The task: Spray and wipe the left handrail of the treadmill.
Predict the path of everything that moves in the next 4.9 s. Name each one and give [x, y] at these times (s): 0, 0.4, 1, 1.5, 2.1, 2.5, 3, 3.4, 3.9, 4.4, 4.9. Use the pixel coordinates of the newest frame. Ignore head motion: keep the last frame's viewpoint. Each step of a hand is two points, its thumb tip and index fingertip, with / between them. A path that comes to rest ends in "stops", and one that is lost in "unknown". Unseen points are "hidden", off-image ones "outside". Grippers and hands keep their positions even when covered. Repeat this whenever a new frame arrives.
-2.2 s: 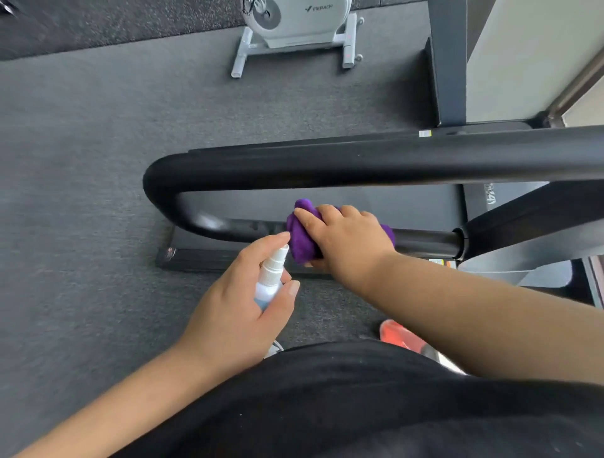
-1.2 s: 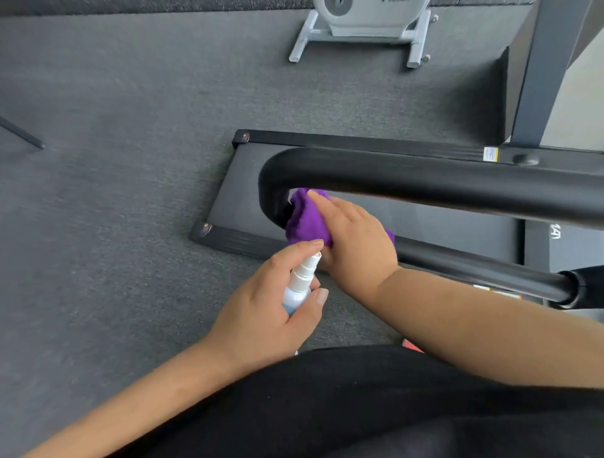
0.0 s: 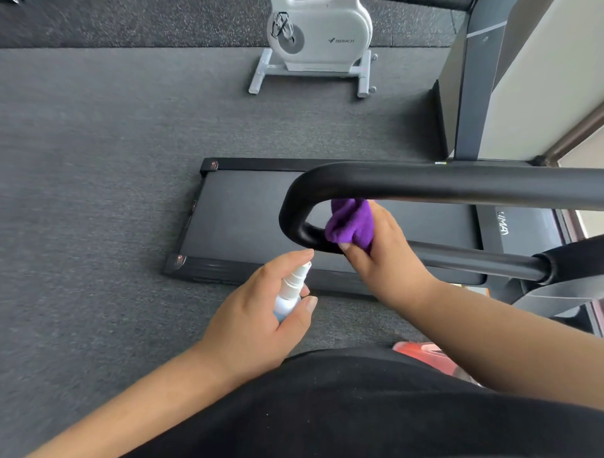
small white spray bottle: [288, 298] [281, 290] [406, 282] [483, 284] [476, 309] [479, 328] [406, 334] [312, 322] [284, 297] [362, 283] [355, 260]
purple cloth: [350, 224] [306, 231] [412, 244] [488, 258] [405, 245] [484, 260] [440, 252] [368, 242] [314, 232] [406, 248] [482, 250]
left hand: [312, 304]/[313, 256] [304, 296]/[303, 246] [426, 294]/[438, 250] [492, 298]/[529, 251] [493, 318]/[504, 265] [488, 334]/[520, 281] [423, 339]/[439, 291] [335, 328]/[344, 282] [305, 304]/[318, 258] [383, 295]/[398, 257] [369, 262]/[371, 224]
right hand: [341, 241]/[343, 212] [284, 240]/[308, 227] [372, 263]/[373, 226] [478, 282]/[473, 235] [409, 277]/[408, 224] [487, 287]/[484, 229] [436, 281]/[436, 228] [361, 268]/[358, 221] [308, 252]/[317, 204] [403, 277]/[406, 226] [470, 274]/[489, 227]

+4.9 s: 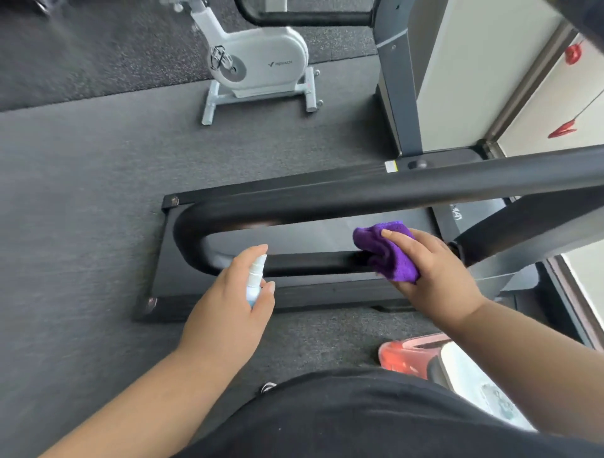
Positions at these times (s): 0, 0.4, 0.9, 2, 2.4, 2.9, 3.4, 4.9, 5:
small white spray bottle: [254, 286] [267, 266] [335, 266] [383, 259] [343, 299] [343, 307] [337, 315] [173, 329] [170, 330]
purple cloth: [387, 250] [325, 323] [384, 333] [448, 277] [392, 253] [387, 247] [312, 261] [212, 262] [219, 269]
left hand: [270, 286]/[264, 249] [267, 272]/[268, 250] [336, 272]/[340, 248] [393, 263]/[392, 229] [354, 300]/[352, 262] [356, 309]/[352, 268] [348, 317]/[349, 278] [190, 330]/[198, 294] [187, 331]/[195, 295]
right hand: [385, 275]/[384, 229] [330, 344]/[313, 301] [391, 361]/[372, 311] [435, 305]/[454, 248] [382, 278]/[391, 232] [388, 263]/[389, 234] [316, 284]/[307, 240] [199, 276]/[206, 232] [214, 285]/[213, 235]

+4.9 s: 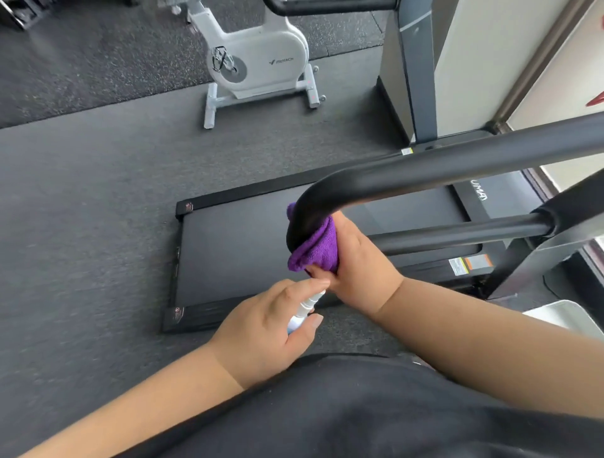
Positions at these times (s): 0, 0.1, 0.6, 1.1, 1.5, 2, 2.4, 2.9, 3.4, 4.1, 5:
small white spray bottle: [299, 316] [296, 317] [277, 317] [295, 312] [378, 297] [464, 278] [445, 280] [388, 303] [430, 281] [386, 293] [411, 278]
purple cloth: [316, 246] [318, 253] [389, 239] [322, 249] [371, 242] [502, 227] [465, 232] [318, 244] [436, 230] [391, 242] [461, 237]
left hand: [316, 316]/[320, 277] [312, 317]/[317, 278] [295, 318]/[299, 276] [315, 313]/[319, 272] [397, 301]/[400, 260] [480, 280]/[482, 237] [459, 281]/[456, 238] [406, 305]/[394, 262] [445, 280]/[438, 241] [403, 294]/[393, 255] [431, 279]/[437, 244]
right hand: [303, 262]/[306, 215] [314, 271]/[309, 218] [381, 246]/[379, 208] [328, 271]/[319, 221] [383, 269]/[365, 220] [513, 252]/[499, 206] [472, 258]/[461, 211] [319, 263]/[311, 221] [427, 240]/[443, 224] [392, 271]/[385, 222] [478, 249]/[465, 218]

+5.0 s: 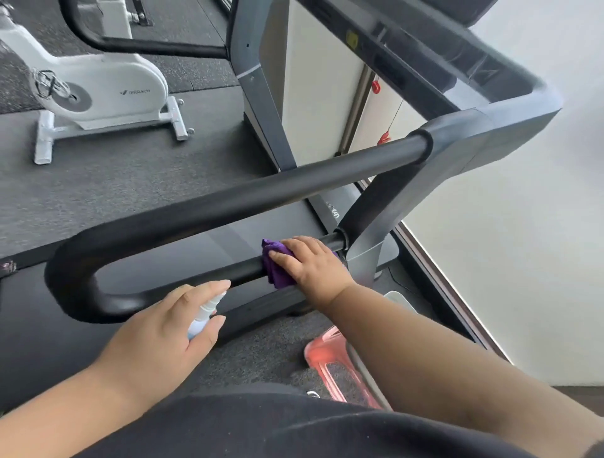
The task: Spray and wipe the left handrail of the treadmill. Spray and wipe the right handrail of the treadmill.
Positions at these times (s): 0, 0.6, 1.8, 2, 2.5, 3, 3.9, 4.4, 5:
small white spray bottle: [199, 321] [284, 316] outside outside outside outside outside outside outside
purple cloth: [278, 263] [394, 184] [79, 283] [104, 316] outside outside outside outside outside
left hand: [220, 317]/[224, 281] [302, 311]/[294, 271] outside outside outside outside outside outside outside
right hand: [295, 270]/[277, 246] [380, 205]/[409, 155] [57, 329]/[18, 308] [97, 367]/[57, 351] outside outside outside outside outside

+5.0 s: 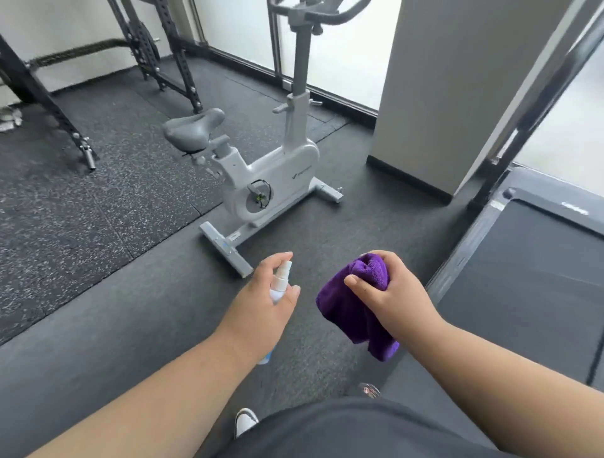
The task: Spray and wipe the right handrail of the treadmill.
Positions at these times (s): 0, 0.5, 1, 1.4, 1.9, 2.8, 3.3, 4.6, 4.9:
small white spray bottle: [277, 297] [290, 167] [374, 88] [422, 61] [484, 25] [547, 16] [539, 14] outside outside
purple cloth: [357, 304] [359, 184] [422, 103] [446, 72] [489, 36] [579, 30] [583, 37] outside [597, 22]
left hand: [297, 285]/[295, 258] [306, 185]/[311, 149] [385, 101]/[392, 75] [428, 72]/[442, 48] [487, 32]/[508, 16] [552, 29]/outside [543, 26]/outside [547, 4]/outside [544, 6]/outside
right hand: [347, 278]/[360, 260] [360, 170]/[373, 161] [426, 97]/[432, 87] [469, 53]/[468, 63] [522, 13]/[514, 30] [587, 17]/[601, 16] [577, 33]/outside [593, 16]/outside [584, 25]/outside

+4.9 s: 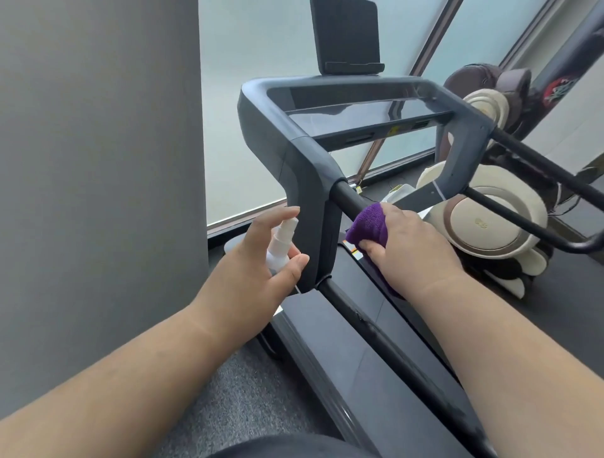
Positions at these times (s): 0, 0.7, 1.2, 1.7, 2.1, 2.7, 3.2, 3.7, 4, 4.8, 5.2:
small white spray bottle: [277, 255] [285, 261] [299, 261] [328, 291] [321, 268] [412, 321] outside outside outside outside outside
purple cloth: [370, 229] [362, 224] [334, 197] [376, 233] [334, 196] [402, 263] [485, 348] [586, 441] outside outside outside
left hand: [300, 261]/[299, 217] [311, 269]/[310, 221] [325, 269]/[325, 221] [353, 300]/[352, 254] [343, 277]/[349, 231] [433, 328]/[455, 280] outside outside outside outside outside
right hand: [359, 241]/[379, 214] [353, 241]/[379, 203] [324, 209]/[352, 180] [362, 243]/[392, 222] [329, 206]/[351, 182] [394, 262]/[411, 240] [478, 346]/[489, 312] [578, 450]/[587, 389] outside/[578, 442] outside/[583, 440] outside/[598, 421]

